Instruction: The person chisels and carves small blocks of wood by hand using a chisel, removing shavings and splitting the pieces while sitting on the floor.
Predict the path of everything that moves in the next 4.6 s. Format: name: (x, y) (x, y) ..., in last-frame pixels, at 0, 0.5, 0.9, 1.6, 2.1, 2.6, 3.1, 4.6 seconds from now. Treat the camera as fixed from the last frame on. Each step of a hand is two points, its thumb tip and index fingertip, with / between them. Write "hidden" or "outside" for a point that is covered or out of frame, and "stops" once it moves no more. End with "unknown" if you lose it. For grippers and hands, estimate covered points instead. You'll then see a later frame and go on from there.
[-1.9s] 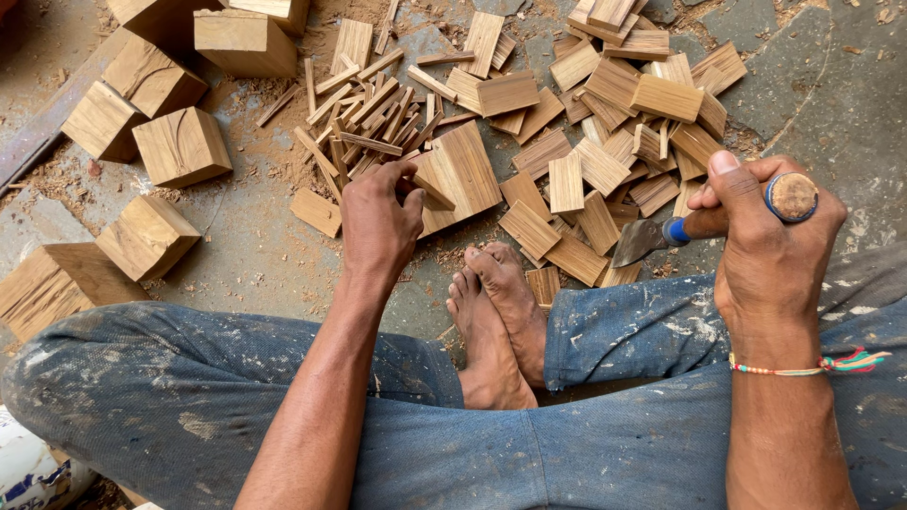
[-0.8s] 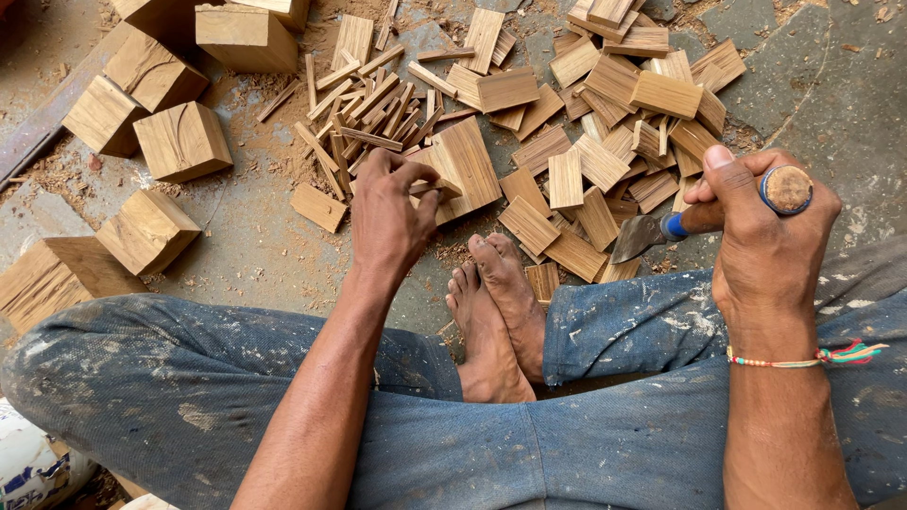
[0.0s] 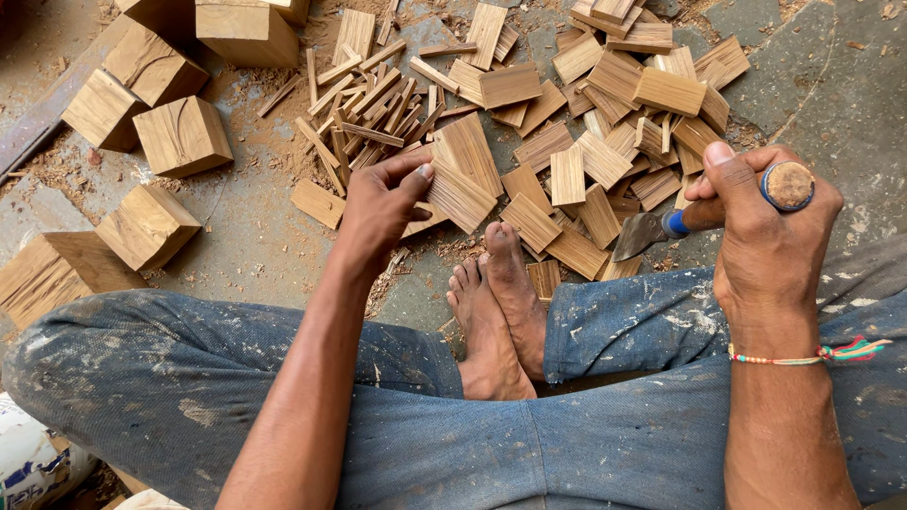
chisel with wooden handle and blue bands: (689, 220) (716, 224) (510, 147) (449, 154) (455, 145) (424, 148) (448, 192) (647, 219)
thin light wooden slat: (458, 195) (445, 179) (450, 177) (452, 172) (451, 170) (438, 174) (426, 168) hidden
left hand: (431, 174)/(435, 171) (449, 181)/(450, 177) (452, 182)/(452, 174) (453, 177)/(456, 167) (453, 179)/(452, 169) (441, 176)/(447, 173) (421, 168)/(425, 152) (454, 169)/(446, 142)
right hand: (720, 147)/(721, 175) (785, 154)/(799, 188) (524, 66)/(541, 114) (408, 83)/(454, 136) (413, 63)/(450, 99) (357, 73)/(408, 113) (423, 156)/(426, 162) (678, 156)/(684, 195)

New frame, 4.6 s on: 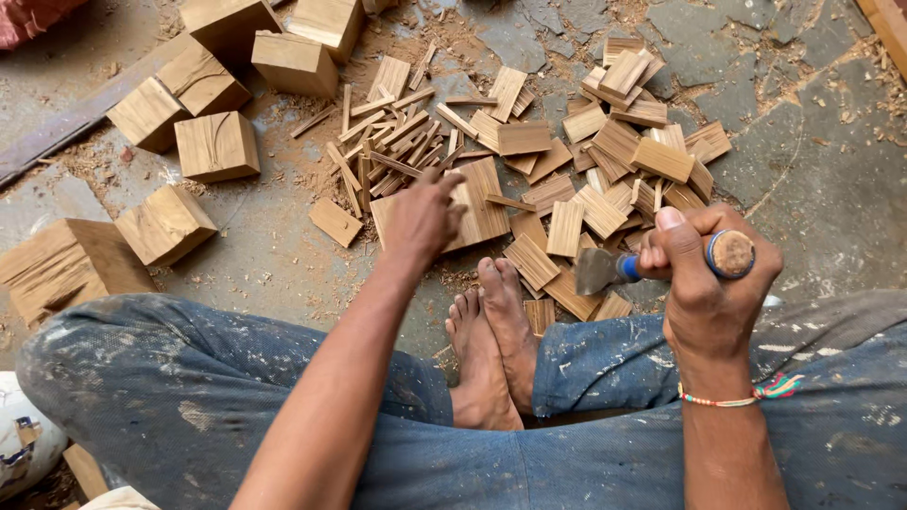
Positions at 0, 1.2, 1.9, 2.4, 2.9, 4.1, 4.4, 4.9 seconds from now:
chisel with wooden handle and blue bands: (641, 265) (625, 258) (552, 214) (544, 207) (536, 215) (540, 213) (540, 210) (521, 188)
thin light wooden slat: hidden (436, 212) (441, 208) (440, 208) (443, 203) (455, 220) (456, 209) (456, 217)
left hand: (461, 207)/(456, 182) (440, 209)/(448, 199) (432, 201)/(434, 181) (436, 211)/(442, 201) (432, 220)/(439, 203) (463, 229)/(451, 211) (461, 213)/(453, 210) (449, 219)/(449, 211)
right hand: (670, 211)/(674, 246) (661, 203)/(665, 246) (563, 170)/(575, 199) (558, 174)/(561, 193) (533, 192)/(540, 209) (541, 189)/(545, 206) (549, 184)/(553, 201) (528, 130)/(545, 164)

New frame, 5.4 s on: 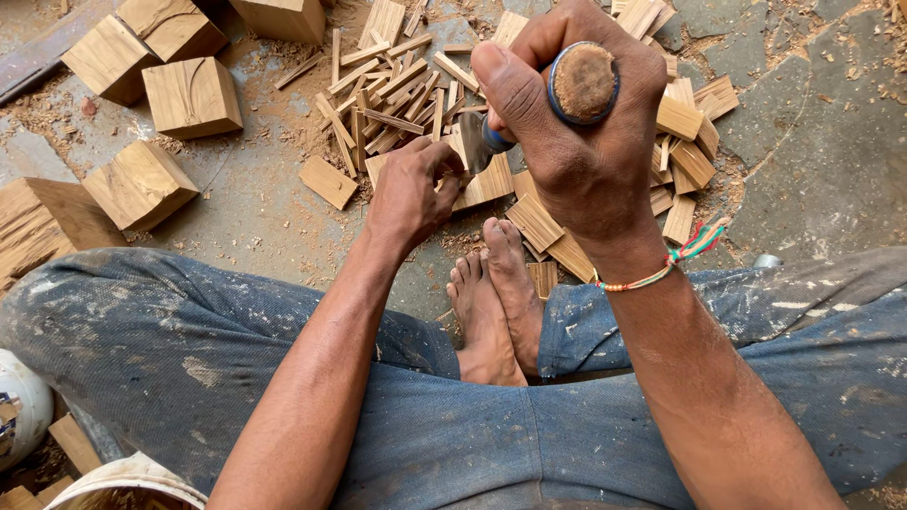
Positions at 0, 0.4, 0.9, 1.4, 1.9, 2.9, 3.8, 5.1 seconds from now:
chisel with wooden handle and blue bands: (505, 127) (504, 129) (497, 132) (498, 134) (501, 138) (505, 113) (462, 105) (473, 119)
thin light wooden slat: (453, 178) (454, 176) (451, 177) (451, 177) (451, 178) hidden hidden (434, 163)
left hand: (452, 176)/(455, 169) (453, 171)/(461, 170) (449, 172)/(457, 169) (450, 171)/(458, 170) (453, 176)/(458, 171) (450, 162)/(452, 162) (436, 169)/(439, 149) (419, 162)/(419, 139)
right hand: (487, 58)/(515, 101) (485, 59)/(512, 104) (475, 59)/(493, 98) (480, 64)/(486, 99) (475, 54)/(495, 108) (474, 52)/(499, 77) (427, 51)/(458, 77) (458, 59)/(474, 83)

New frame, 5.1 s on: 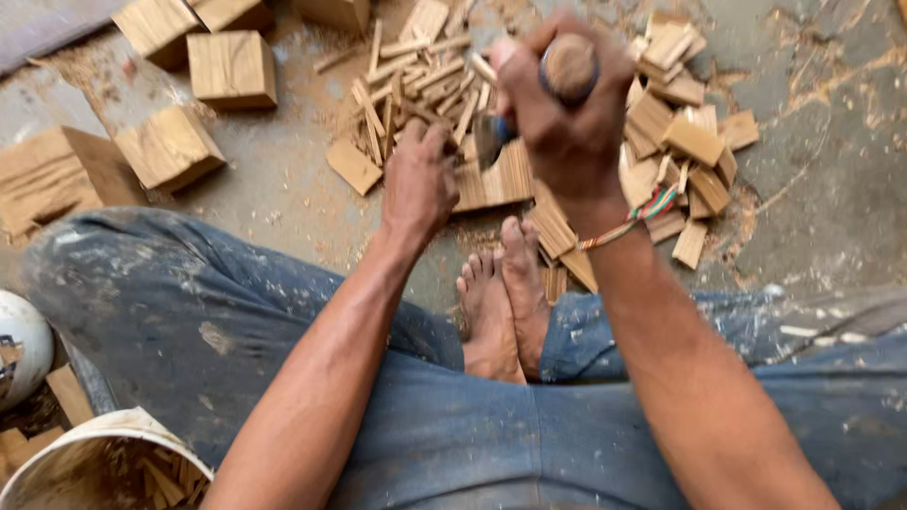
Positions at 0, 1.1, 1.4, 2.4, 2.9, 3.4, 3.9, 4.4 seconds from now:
chisel with wooden handle and blue bands: (510, 119) (549, 113) (523, 117) (516, 112) (505, 121) (513, 167) (550, 116) (514, 134)
thin light wooden slat: (456, 162) (476, 170) (472, 167) hidden hidden (454, 163) (468, 175) (461, 173)
left hand: (442, 159)/(445, 137) (475, 176)/(474, 170) (471, 174)/(472, 167) (472, 167)/(467, 165) (461, 168)/(459, 157) (456, 158)/(453, 144) (467, 180)/(465, 171) (463, 180)/(464, 177)
right hand: (503, 60)/(515, 84) (559, 27)/(574, 66) (516, 32)/(533, 87) (496, 17)/(513, 60) (475, 38)/(499, 67) (512, 111)/(526, 129) (572, 24)/(589, 71) (503, 49)/(518, 95)

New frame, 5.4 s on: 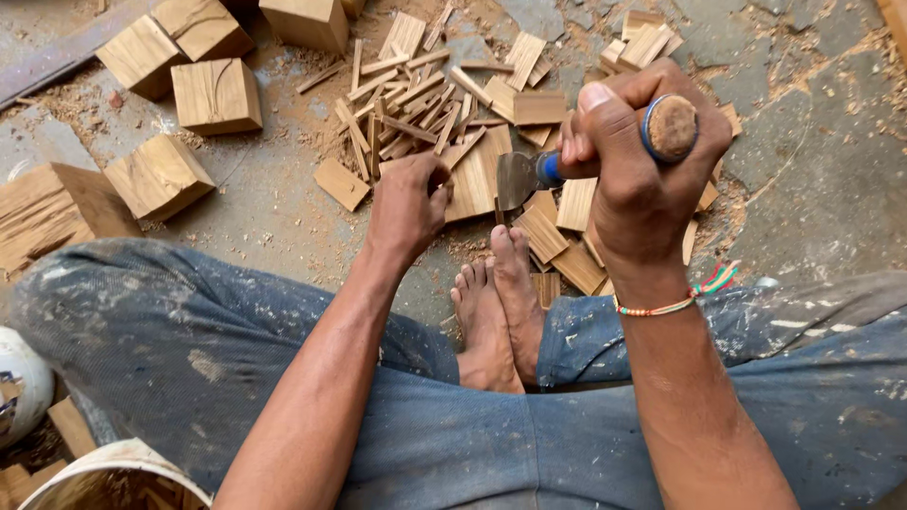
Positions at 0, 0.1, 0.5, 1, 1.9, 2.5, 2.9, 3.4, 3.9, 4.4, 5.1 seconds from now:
chisel with wooden handle and blue bands: (561, 166) (558, 174) (568, 174) (559, 167) (514, 151) (496, 129) (493, 150) (505, 149) (506, 145) (513, 144) (545, 127)
left hand: (443, 188)/(443, 178) (447, 188)/(446, 172) (447, 185)/(451, 179) (456, 196)/(452, 190) (458, 196)/(456, 192) (444, 186)/(444, 178) (438, 185)/(437, 172) (439, 193)/(436, 181) (443, 187)/(447, 178) (451, 181)/(451, 179) (471, 176)/(469, 166)
right hand: (596, 84)/(610, 134) (593, 99)/(605, 148) (602, 112)/(614, 157) (586, 90)/(596, 139) (511, 62)/(522, 106) (481, 37)/(498, 72) (494, 88)/(500, 113) (509, 72)/(522, 110) (513, 59)/(524, 112) (539, 68)/(548, 100) (569, 53)/(565, 91)

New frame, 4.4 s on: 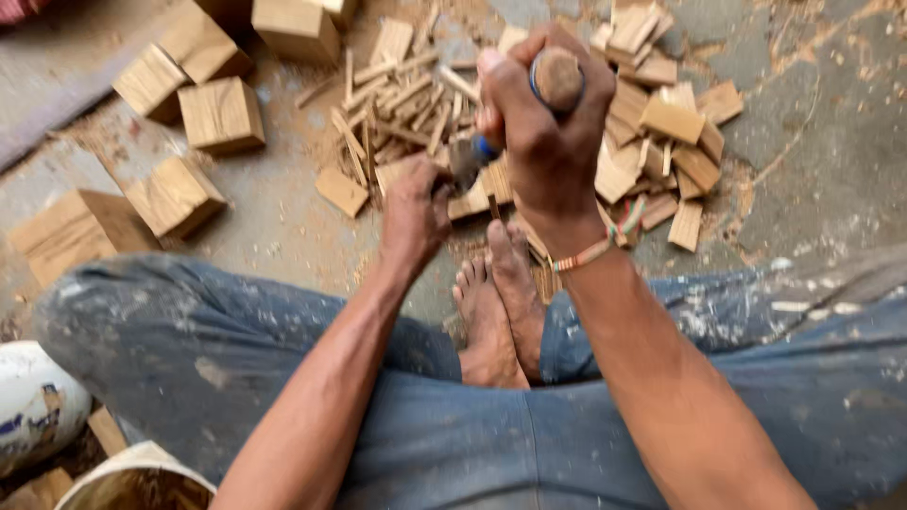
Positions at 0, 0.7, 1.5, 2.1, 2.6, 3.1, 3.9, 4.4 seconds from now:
chisel with wooden handle and blue bands: (492, 140) (518, 122) (717, 193) (719, 247) (721, 258) (717, 256) (703, 249) (673, 244)
left hand: (449, 180)/(449, 178) (468, 173)/(465, 164) (445, 169)/(442, 164) (490, 206)/(463, 199) (410, 131)/(392, 130) (454, 173)/(417, 133) (419, 147)/(393, 122) (533, 183)/(518, 165)
right hand: (510, 64)/(522, 95) (533, 48)/(534, 85) (834, 156)/(839, 190) (846, 226)/(832, 265) (835, 232)/(826, 268) (822, 226)/(816, 258) (785, 207)/(792, 234) (715, 206)/(702, 222)

